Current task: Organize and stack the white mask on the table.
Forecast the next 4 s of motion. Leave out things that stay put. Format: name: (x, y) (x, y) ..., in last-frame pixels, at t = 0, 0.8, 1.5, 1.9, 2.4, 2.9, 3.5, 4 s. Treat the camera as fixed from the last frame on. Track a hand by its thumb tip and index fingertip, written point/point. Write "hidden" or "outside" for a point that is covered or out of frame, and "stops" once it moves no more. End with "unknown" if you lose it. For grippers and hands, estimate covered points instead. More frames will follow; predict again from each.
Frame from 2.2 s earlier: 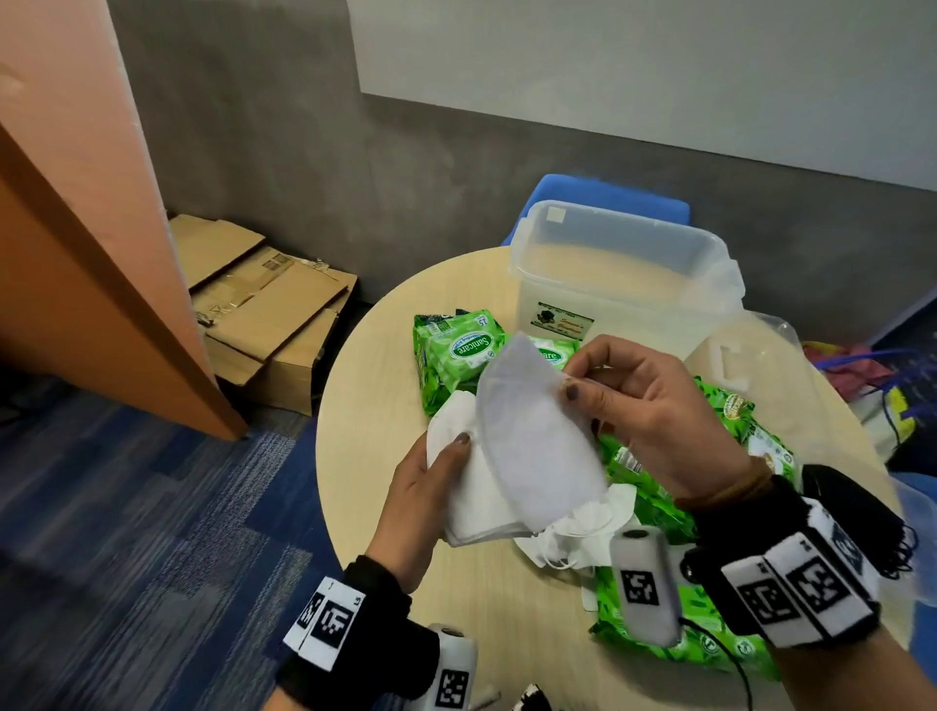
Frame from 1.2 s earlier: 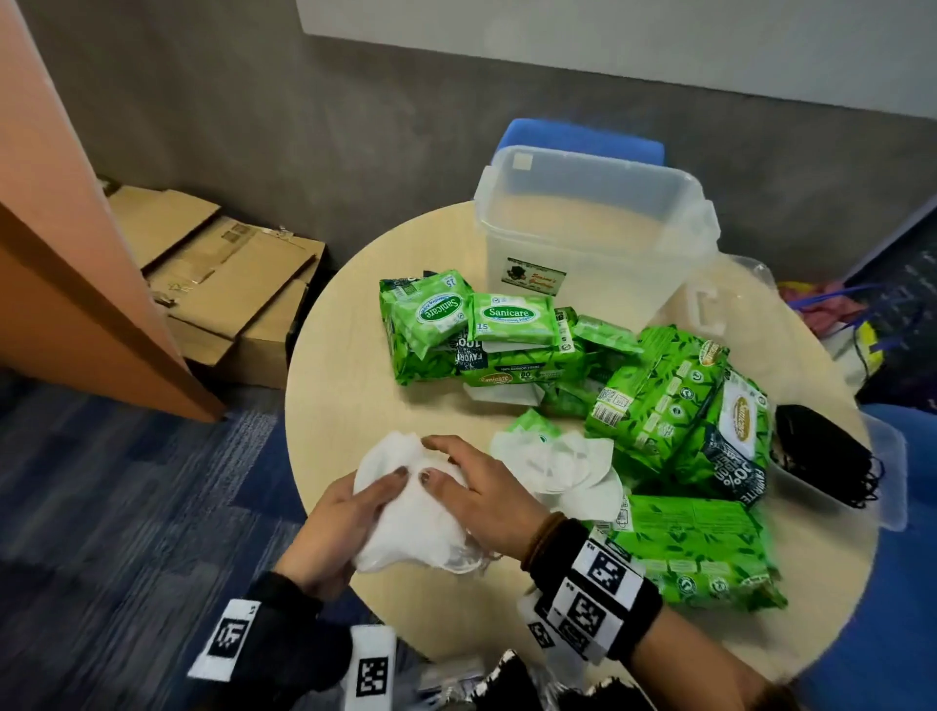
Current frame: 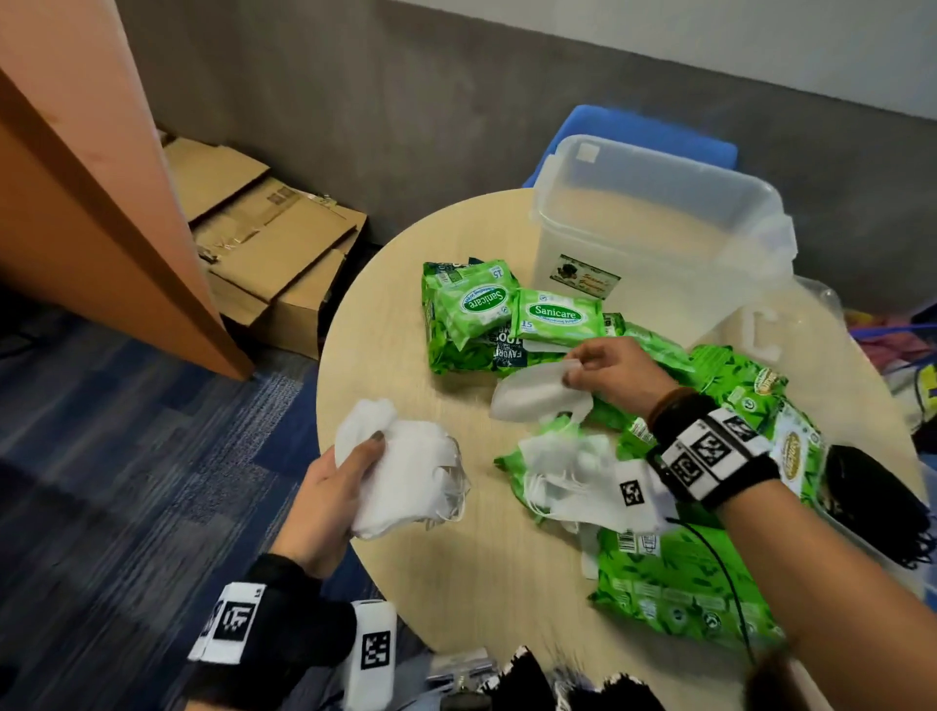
stack of white masks: (398, 472) (494, 402) (507, 427) (492, 434) (453, 495) (402, 490) (428, 477) (478, 428)
white folded mask: (539, 393) (504, 397) (521, 423) hidden hidden hidden hidden hidden
white folded mask: hidden hidden hidden hidden hidden (579, 463) (590, 425) (602, 387)
left hand: (378, 436)/(393, 428) (455, 377)/(478, 352) (475, 399)/(508, 391) (456, 402)/(476, 400) (459, 441)/(466, 435) (386, 453)/(391, 440) (412, 436)/(426, 424) (460, 418)/(474, 385)
right hand: (563, 381)/(564, 371) (500, 456)/(482, 427) (578, 434)/(552, 383) (591, 461)/(577, 388) (466, 435)/(457, 403) (584, 434)/(573, 425) (610, 405)/(606, 409) (629, 401)/(602, 359)

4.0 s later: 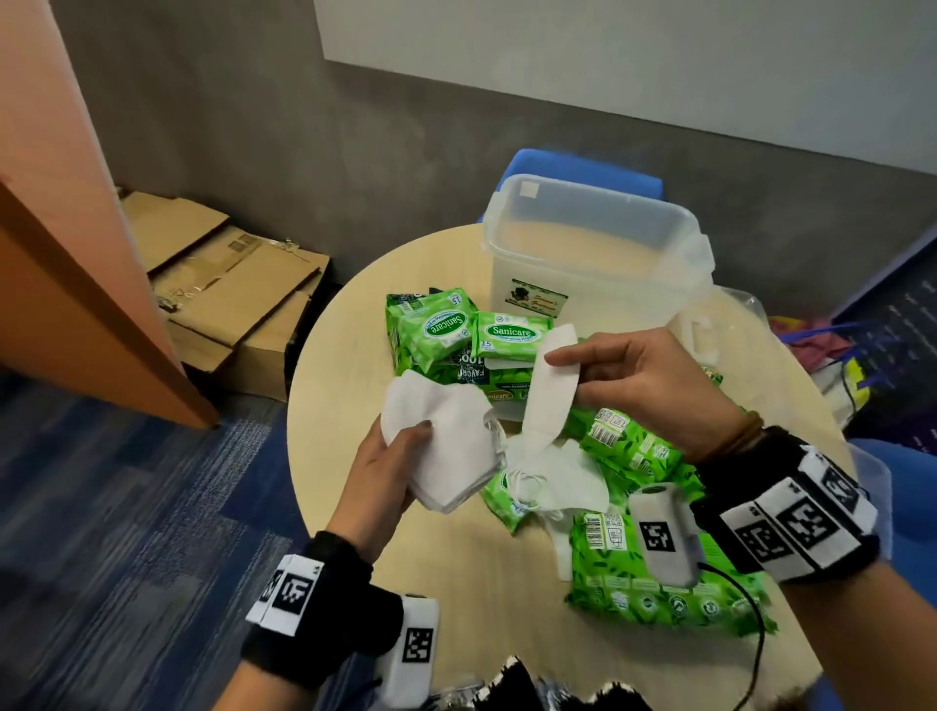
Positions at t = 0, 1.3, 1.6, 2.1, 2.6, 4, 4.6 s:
stack of white masks: (444, 437) (480, 397) (482, 390) (449, 428) (408, 430) (467, 422) (428, 452)
white folded mask: (550, 387) (490, 379) (487, 383) hidden hidden hidden hidden
left hand: (426, 427)/(437, 398) (473, 405)/(479, 374) (451, 380)/(473, 372) (442, 411)/(448, 383) (404, 426)/(400, 399) (452, 414)/(480, 407) (410, 433)/(433, 433)
right hand: (576, 397)/(547, 361) (483, 414)/(489, 417) (466, 433)/(466, 440) (471, 418)/(484, 384) (552, 414)/(563, 414) (468, 466)/(466, 465) (414, 519)/(424, 506)

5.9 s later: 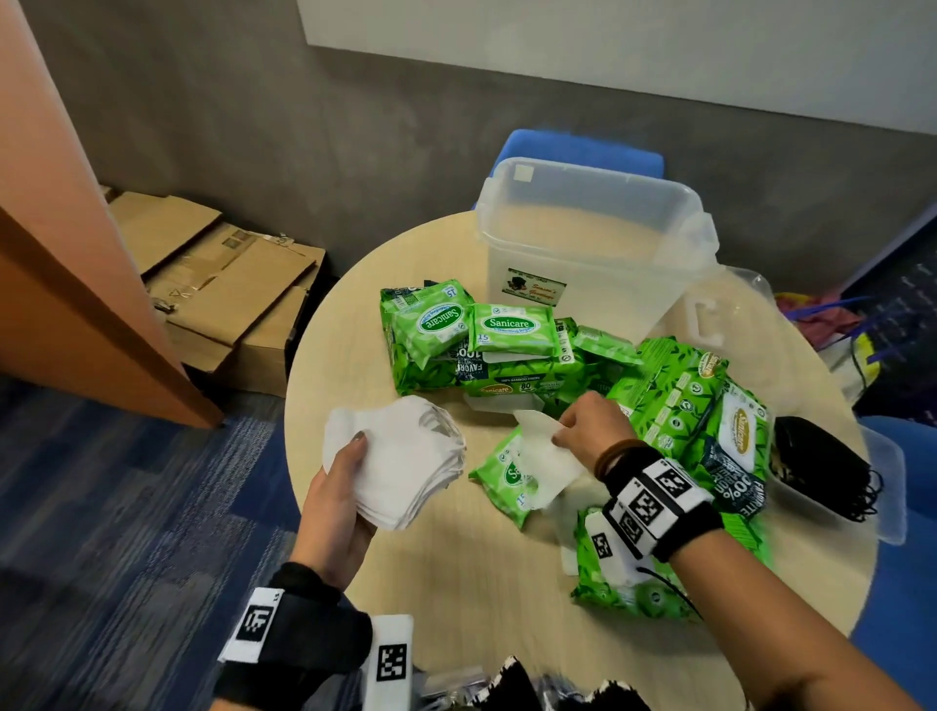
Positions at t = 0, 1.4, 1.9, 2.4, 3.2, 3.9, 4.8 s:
stack of white masks: (395, 459) (344, 454) (374, 464) (389, 466) (479, 381) (485, 372) (451, 364)
white folded mask: (502, 402) (502, 402) (499, 404) (521, 410) (521, 411) (539, 428) (608, 320)
left hand: (366, 434)/(390, 422) (310, 437)/(325, 428) (345, 445)/(360, 438) (364, 447)/(380, 441) (459, 360)/(486, 363) (462, 352)/(482, 356) (433, 308)/(438, 327)
right hand: (556, 436)/(559, 440) (522, 418)/(521, 423) (525, 406)/(530, 408) (536, 436)/(543, 421) (512, 403)/(528, 411) (552, 426)/(550, 413) (644, 322)/(698, 222)

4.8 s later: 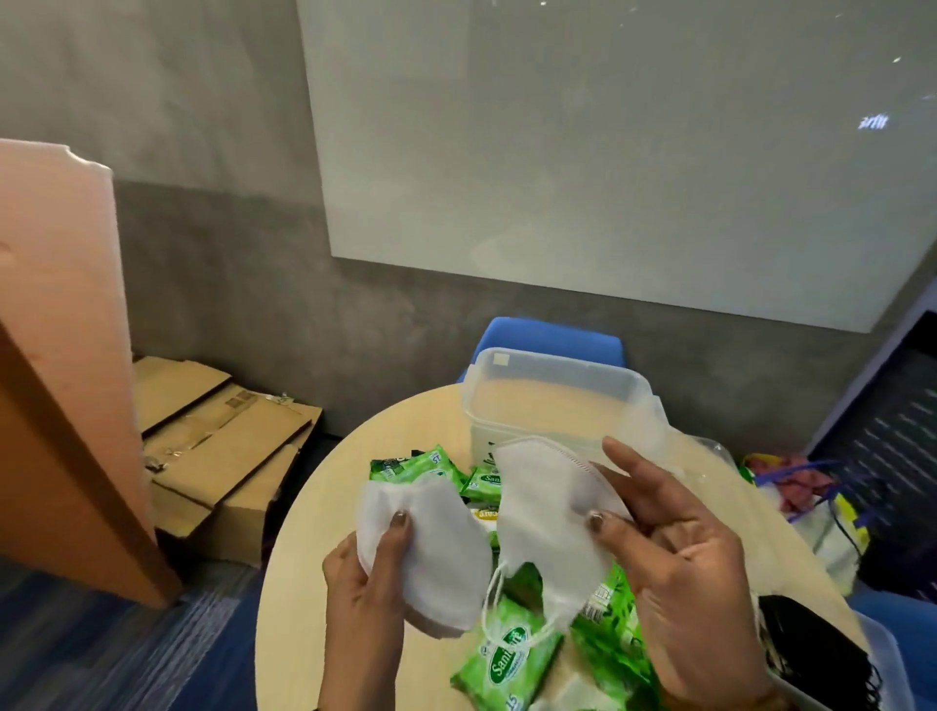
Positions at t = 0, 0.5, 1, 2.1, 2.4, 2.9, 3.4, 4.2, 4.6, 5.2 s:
stack of white masks: (429, 554) (440, 560) (444, 551) (388, 609) (414, 614) (398, 632) (494, 645) (486, 593) (464, 592) (442, 657)
white folded mask: (553, 520) (464, 521) (460, 529) hidden hidden hidden hidden hidden hidden hidden
white folded mask: outside outside outside outside outside (557, 661) (555, 572) (490, 582) hidden hidden
left hand: (415, 503)/(419, 517) (417, 512)/(456, 503) (411, 508)/(455, 495) (377, 587)/(382, 560) (402, 593)/(414, 572) (386, 609)/(394, 583) (481, 609)/(493, 591) (495, 592)/(487, 561) (464, 587)/(459, 555) (435, 637)/(441, 610)
right hand: (583, 521)/(608, 448) (504, 580)/(468, 540) (475, 600)/(441, 564) (579, 669)/(574, 666) (570, 664)/(564, 658) (577, 641)/(575, 638) (583, 585)/(566, 563) (513, 607)/(510, 601) (559, 597)/(575, 576) (474, 673)/(468, 666)

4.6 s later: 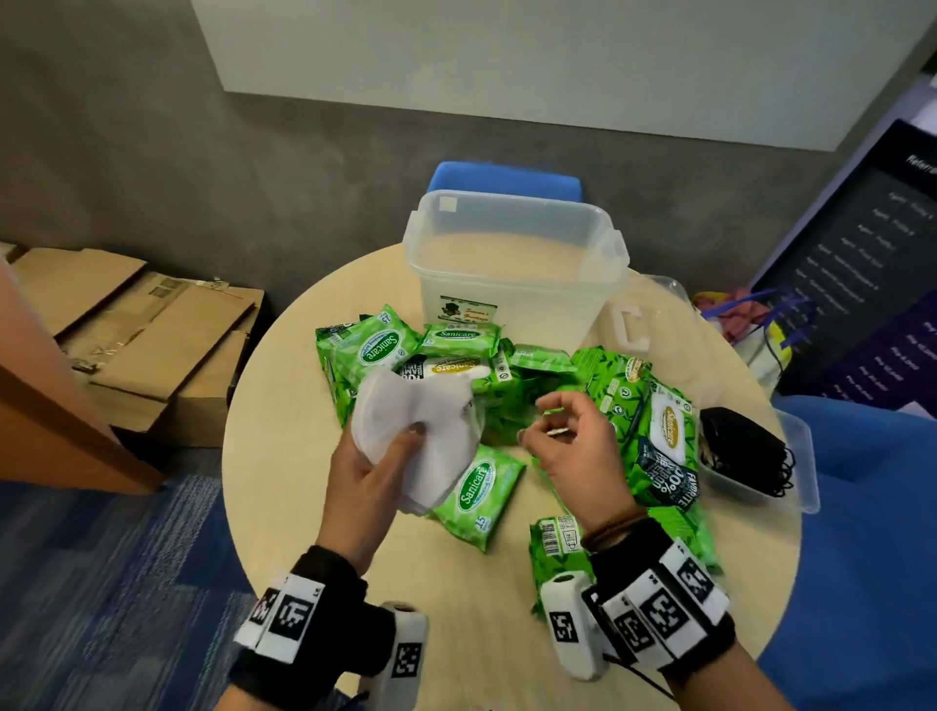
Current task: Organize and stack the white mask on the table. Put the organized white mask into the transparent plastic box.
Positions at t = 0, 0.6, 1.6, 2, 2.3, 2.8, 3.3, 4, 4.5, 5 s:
stack of white masks: (420, 435) (404, 495) (696, 470) (795, 422) (765, 434) (755, 440) (759, 439) (772, 439) (756, 439) (764, 438)
small clear tray of black masks: (756, 454) (756, 454) (756, 454) (756, 454) (756, 454) (756, 454) (756, 454) (756, 454) (756, 454) (781, 470)
left hand: (419, 431)/(412, 402) (392, 479)/(399, 455) (685, 433)/(661, 408) (785, 418)/(755, 385) (744, 426)/(752, 416) (718, 428)/(716, 409) (713, 413)/(711, 397) (777, 420)/(736, 402) (731, 410)/(719, 411) (748, 424)/(737, 409)
right hand: (519, 429)/(534, 408) (439, 503)/(433, 499) (724, 473)/(751, 439) (803, 439)/(834, 440) (771, 446)/(773, 434) (781, 437)/(776, 431) (792, 429)/(790, 418) (794, 450)/(792, 442) (814, 442)/(832, 450) (790, 470)/(816, 483)

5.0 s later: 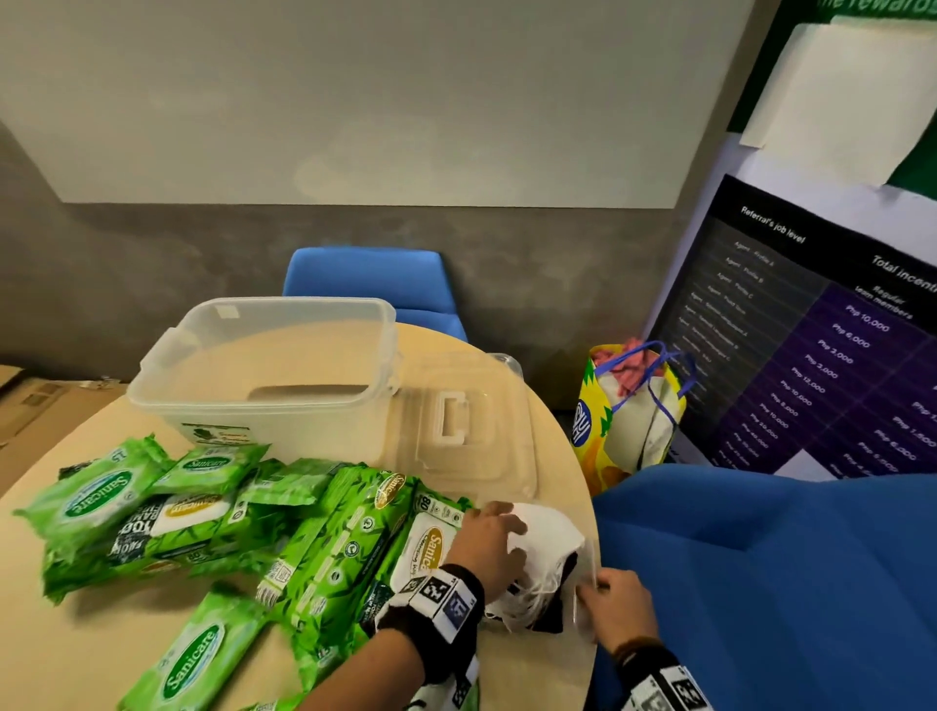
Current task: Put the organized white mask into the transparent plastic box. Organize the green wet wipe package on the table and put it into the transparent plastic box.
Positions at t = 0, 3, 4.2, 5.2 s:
stack of white masks: (539, 557) (245, 401) (258, 387) (258, 387)
small clear tray of black masks: (553, 598) (241, 418) hidden hidden
left hand: (517, 544)/(519, 520) (145, 402)/(115, 367) (168, 655)/(184, 627) outside
right hand: (580, 589)/(596, 609) (293, 400)/(293, 404) (363, 665)/(385, 638) outside/(337, 708)

